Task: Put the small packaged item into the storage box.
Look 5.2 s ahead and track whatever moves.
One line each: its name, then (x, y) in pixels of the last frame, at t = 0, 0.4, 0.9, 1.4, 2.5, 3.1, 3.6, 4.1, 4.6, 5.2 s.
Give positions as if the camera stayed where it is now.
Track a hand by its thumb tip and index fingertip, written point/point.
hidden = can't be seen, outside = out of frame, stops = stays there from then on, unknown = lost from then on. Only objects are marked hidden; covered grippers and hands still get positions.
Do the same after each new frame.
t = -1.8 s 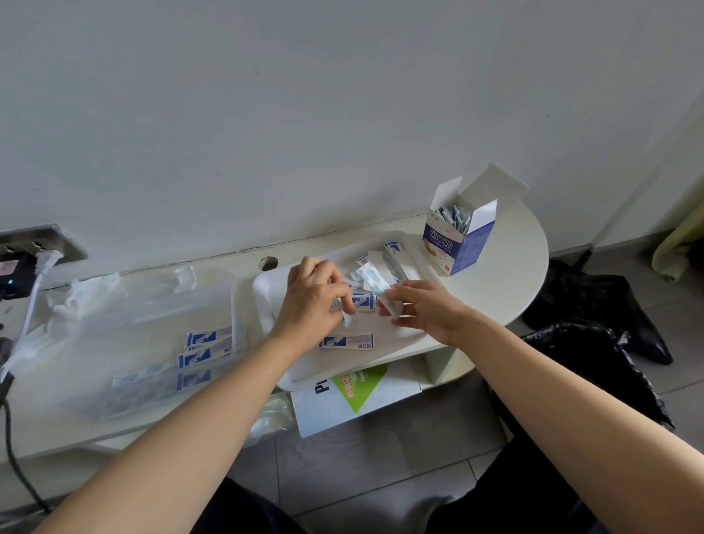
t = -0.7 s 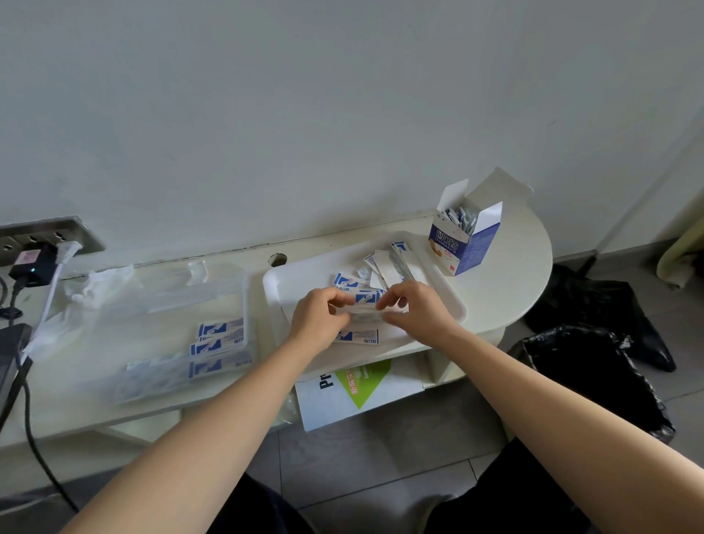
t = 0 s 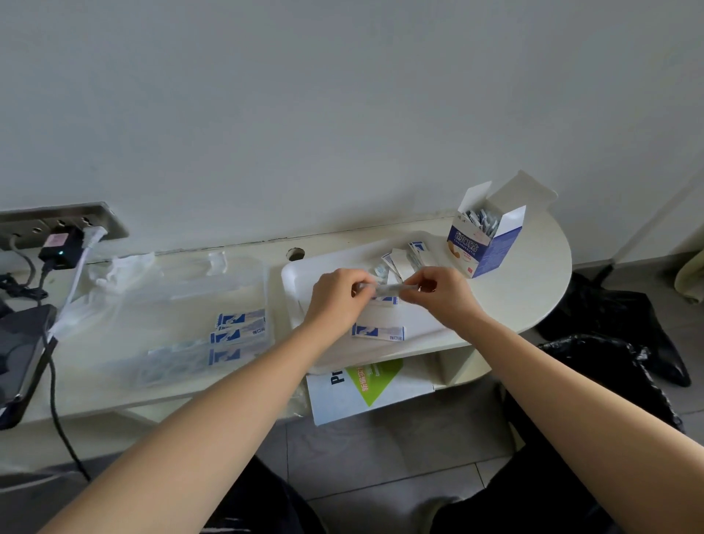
pale patterned bandage stack: (387, 288) (295, 271) (197, 291) (167, 354) (175, 359) stops
pale patterned wrapped bandage: hidden (315, 315) (315, 315) (315, 315) hidden hidden (363, 297) (376, 319) (354, 335) (363, 338)
left hand: (371, 286)/(377, 289) (270, 260)/(282, 263) (127, 290)/(129, 297) (116, 328)/(119, 316) (331, 310)/(346, 297) (323, 323)/(323, 316) (337, 279)/(341, 286) (353, 303)/(353, 308) (332, 294)/(333, 292) (398, 293)/(411, 272)
right hand: (399, 292)/(403, 292) (314, 265)/(315, 261) (218, 288)/(209, 280) (188, 336)/(180, 336) (373, 338)/(378, 313) (378, 332)/(385, 316) (377, 286)/(370, 286) (396, 306)/(396, 311) (426, 275)/(434, 255) (427, 281)/(437, 275)

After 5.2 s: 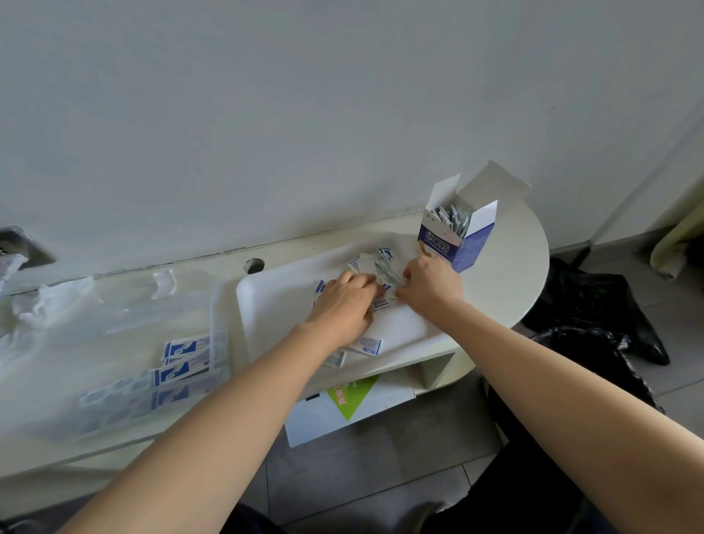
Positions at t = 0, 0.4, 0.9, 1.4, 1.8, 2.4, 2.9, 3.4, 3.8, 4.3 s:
bunch of blue and white bandages: (391, 269) (385, 250) (339, 282) (339, 292) (335, 297) (347, 295) (353, 295) (357, 289) (351, 296) (349, 299)
left hand: (367, 304)/(381, 279) (379, 264)/(389, 276) (340, 290)/(354, 279) (340, 297)/(350, 294) (341, 303)/(354, 297) (357, 300)/(363, 299) (353, 308)/(365, 298) (351, 304)/(353, 297) (355, 303)/(349, 297) (342, 296)/(341, 297)
right hand: (399, 287)/(411, 279) (405, 267)/(411, 275) (349, 294)/(354, 278) (352, 301)/(358, 279) (328, 295)/(338, 290) (341, 279)/(357, 269) (351, 287)/(353, 289) (360, 280)/(357, 282) (352, 286)/(352, 286) (349, 297)/(351, 284)

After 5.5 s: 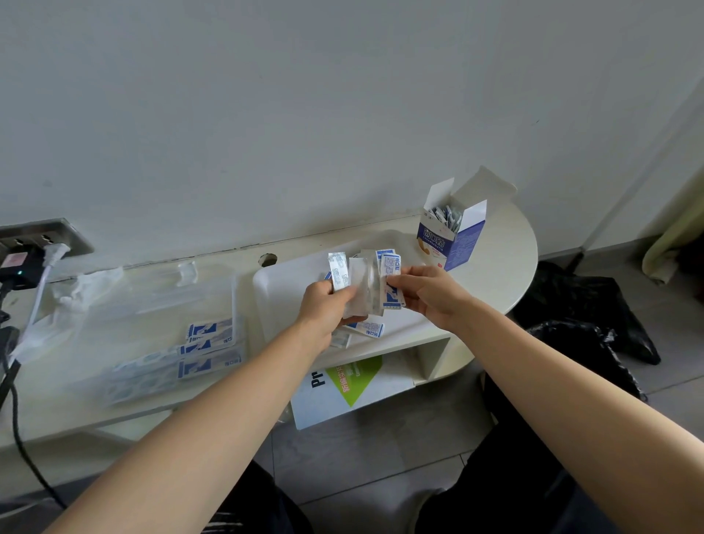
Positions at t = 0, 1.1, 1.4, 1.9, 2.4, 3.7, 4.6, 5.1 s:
blue and white wrapped bandage: (364, 327) (364, 327) (364, 327) (364, 327) (350, 329) hidden hidden hidden
bunch of blue and white bandages: (389, 279) (375, 283) (376, 271) (377, 296) (344, 315) (348, 312) (370, 306) (374, 312)
bunch of pale patterned bandages: (341, 275) (349, 292) (332, 277) (347, 279) (319, 287) (295, 329) stops
left hand: (355, 287)/(354, 281) (350, 283)/(377, 281) (339, 289)/(354, 277) (364, 294)/(361, 290) (320, 295)/(320, 305) (340, 291)/(341, 287) (358, 312)/(357, 308) (363, 309)/(367, 302)
right hand: (387, 279)/(389, 281) (371, 281)/(373, 284) (373, 269)/(370, 270) (383, 292)/(381, 293) (359, 325)/(357, 306) (366, 330)/(359, 319) (380, 315)/(380, 301) (385, 323)/(385, 307)

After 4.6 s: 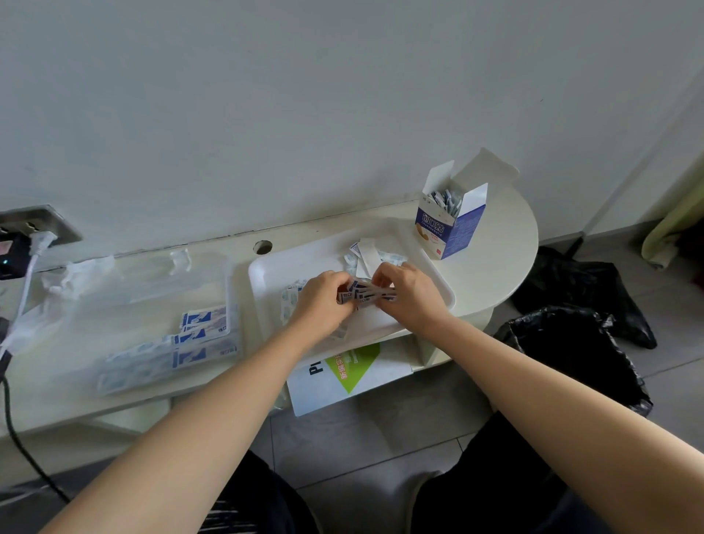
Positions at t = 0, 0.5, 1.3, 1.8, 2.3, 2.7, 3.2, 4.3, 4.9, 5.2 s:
bunch of blue and white bandages: (367, 293) (372, 300) (374, 299) (325, 261) (181, 290) (185, 311) (207, 310) (216, 312) (204, 311) (204, 311)
bunch of pale patterned bandages: (293, 303) (293, 303) (293, 303) (293, 303) (293, 303) (293, 303) (293, 303) (293, 303) (294, 316) (309, 319)
left hand: (355, 300)/(354, 295) (360, 296)/(365, 290) (351, 299)/(355, 298) (299, 252)/(312, 257) (163, 287)/(168, 294) (162, 306)/(164, 313) (186, 304)/(170, 316) (210, 310)/(219, 306) (275, 283)/(298, 279) (284, 309)/(310, 283)
right hand: (378, 302)/(377, 288) (383, 310)/(382, 294) (392, 305)/(389, 301) (339, 268)/(338, 262) (210, 283)/(212, 277) (219, 272)/(216, 268) (220, 298)/(221, 274) (224, 306)/(224, 280) (295, 333)/(318, 295) (315, 331)/(327, 299)

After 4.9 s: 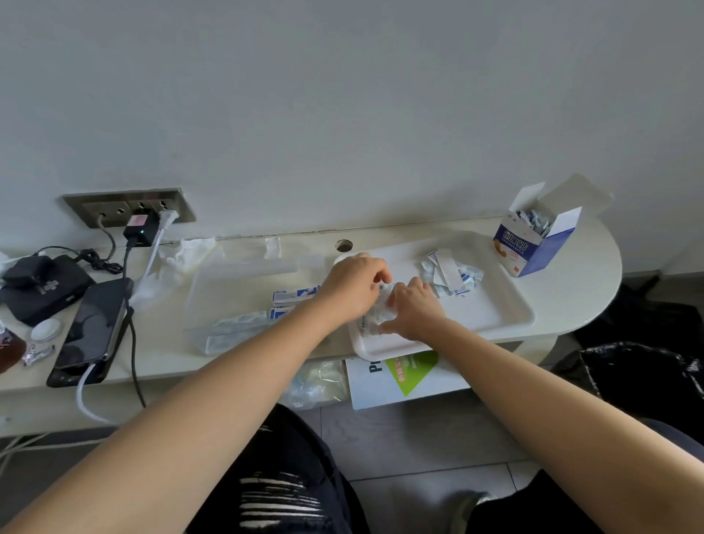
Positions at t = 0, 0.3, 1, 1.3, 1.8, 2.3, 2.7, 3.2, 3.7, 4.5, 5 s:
bunch of pale patterned bandages: (376, 310) (386, 316) (424, 288) (409, 286) (431, 282) (433, 290) (428, 297) (414, 296) (402, 279) (421, 296) (422, 299)
blue and white wrapped bandage: hidden hidden (387, 309) (425, 302) (419, 308) (443, 317) stops
left hand: (369, 277)/(388, 276) (366, 303)/(389, 283) (381, 296)/(384, 282) (407, 293)/(405, 283) (404, 305)/(403, 296) (372, 305)/(384, 269) (379, 322)/(382, 275) (375, 313)/(375, 300) (405, 310)/(396, 296) (395, 315)/(371, 298) (392, 317)/(373, 304)
right hand: (374, 327)/(395, 295) (394, 328)/(405, 300) (431, 288)/(434, 291) (418, 291)/(425, 290) (441, 287)/(440, 279) (441, 294)/(441, 287) (438, 302)/(434, 294) (423, 300)/(422, 296) (409, 289)/(408, 287) (429, 300)/(429, 289) (427, 302)/(428, 294)

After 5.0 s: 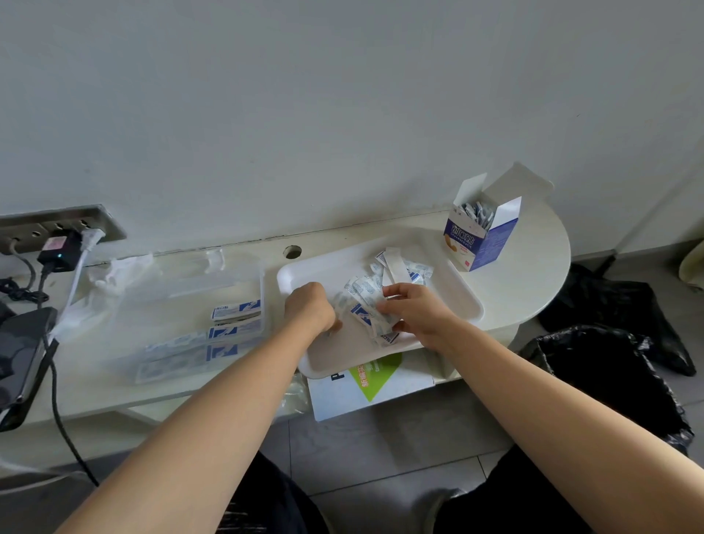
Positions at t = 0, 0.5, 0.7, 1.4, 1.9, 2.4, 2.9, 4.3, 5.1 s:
bunch of pale patterned bandages: (372, 303) (362, 286) (365, 290) (393, 279) (377, 313) (365, 315) (368, 318) (365, 317) (378, 307)
blue and white wrapped bandage: (374, 324) (374, 324) (374, 324) (363, 329) (329, 337) stops
left hand: (342, 324)/(322, 312) (352, 298)/(344, 292) (367, 311)/(367, 294) (358, 327)/(360, 313) (327, 300)/(341, 306) (357, 322)/(372, 293) (362, 324)/(371, 299) (359, 326)/(360, 300) (356, 304)/(359, 299)
right hand: (375, 306)/(376, 297) (371, 296)/(375, 289) (369, 296)/(372, 286) (402, 274)/(402, 272) (388, 297)/(384, 292) (376, 323)/(373, 304) (373, 328)/(376, 306) (372, 334)/(368, 309) (394, 315)/(393, 297)

